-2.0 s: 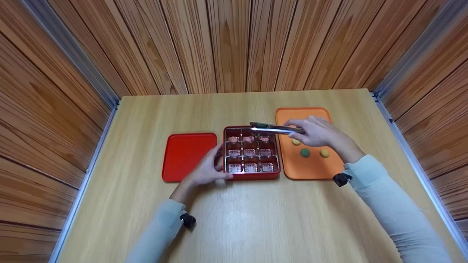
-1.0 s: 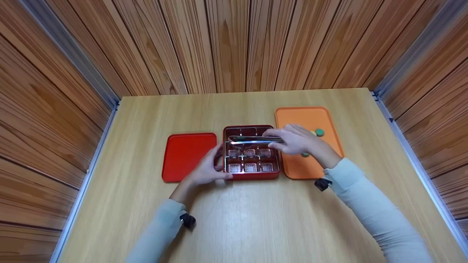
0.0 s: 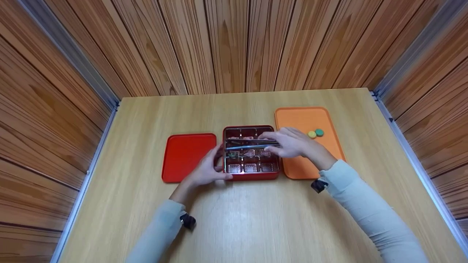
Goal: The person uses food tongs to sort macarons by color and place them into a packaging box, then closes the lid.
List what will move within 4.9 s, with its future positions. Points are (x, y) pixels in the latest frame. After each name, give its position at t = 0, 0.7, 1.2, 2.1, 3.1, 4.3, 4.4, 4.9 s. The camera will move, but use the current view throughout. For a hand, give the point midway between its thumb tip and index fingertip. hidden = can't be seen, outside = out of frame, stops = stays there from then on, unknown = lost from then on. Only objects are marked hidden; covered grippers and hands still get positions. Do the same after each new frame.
metal food tongs: (252, 144) (266, 138) (284, 135) (321, 141) (323, 149) (325, 145) (326, 145) (321, 141)
green macaron: (305, 153) (305, 153) (305, 153) (305, 153) (305, 153) (305, 146) (306, 146) (300, 141)
right hand: (265, 145) (281, 141) (296, 139) (332, 146) (336, 154) (339, 152) (339, 152) (336, 147)

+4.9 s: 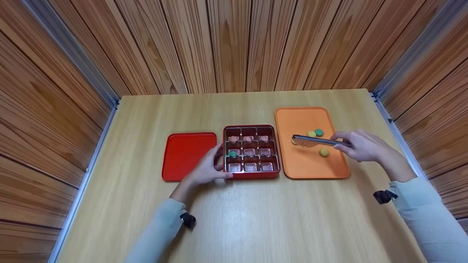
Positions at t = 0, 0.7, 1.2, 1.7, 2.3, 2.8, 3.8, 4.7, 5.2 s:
metal food tongs: (321, 141) (308, 134) (293, 134) (280, 137) (269, 138) (268, 142) (270, 140) (297, 132) (313, 127)
green macaron: (301, 141) (287, 134) (273, 135) (260, 138) (250, 141) (249, 145) (248, 153) stops
right hand: (335, 147) (322, 140) (307, 139) (295, 141) (284, 141) (283, 145) (284, 143) (311, 137) (328, 134)

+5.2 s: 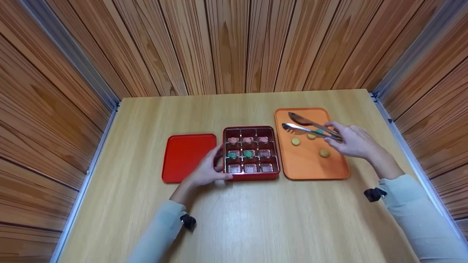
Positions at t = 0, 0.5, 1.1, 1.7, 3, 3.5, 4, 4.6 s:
metal food tongs: (313, 128) (328, 126) (338, 129) (338, 131) (338, 132) (336, 129) (327, 132) (317, 134)
green macaron: (320, 132) (320, 132) (320, 132) (320, 132) (320, 131) (319, 124) (310, 126) (298, 128)
right hand: (327, 135) (342, 135) (350, 136) (350, 139) (349, 141) (347, 137) (339, 138) (329, 139)

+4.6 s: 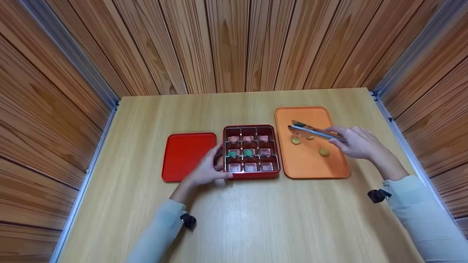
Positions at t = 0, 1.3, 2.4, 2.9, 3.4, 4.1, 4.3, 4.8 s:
metal food tongs: (317, 132) (296, 138) (287, 143) (291, 139) (301, 133) (314, 133) (313, 135) (311, 138)
green macaron: (298, 127) (275, 135) (265, 153) stops
right hand: (330, 138) (310, 143) (301, 148) (303, 143) (314, 139) (328, 138) (327, 141) (326, 144)

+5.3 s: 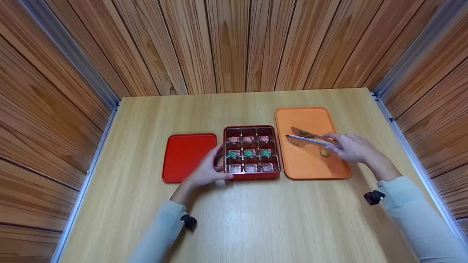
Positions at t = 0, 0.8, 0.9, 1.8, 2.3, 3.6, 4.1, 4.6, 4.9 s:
metal food tongs: (313, 138) (316, 135) (316, 135) (306, 128) (293, 132) (270, 147) (259, 152) (254, 156) (254, 157)
yellow macaron: (296, 139) (297, 134) (297, 134) (287, 126) (274, 128) (250, 146) (238, 153) (235, 158) (235, 161)
right hand: (327, 144) (330, 142) (330, 141) (320, 134) (308, 137) (285, 149) (275, 155) (270, 157) (269, 157)

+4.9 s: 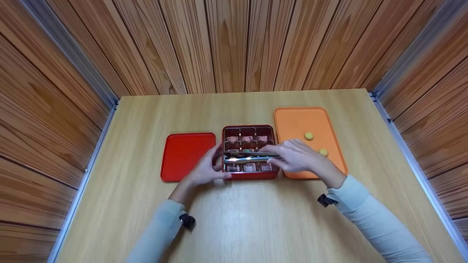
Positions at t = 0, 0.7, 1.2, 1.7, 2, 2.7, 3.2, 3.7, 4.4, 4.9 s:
metal food tongs: (253, 156) (255, 155) (273, 148) (291, 144) (305, 141) (323, 137) (327, 133) stops
right hand: (268, 157) (271, 156) (286, 150) (304, 148) (315, 146) (337, 144) stops

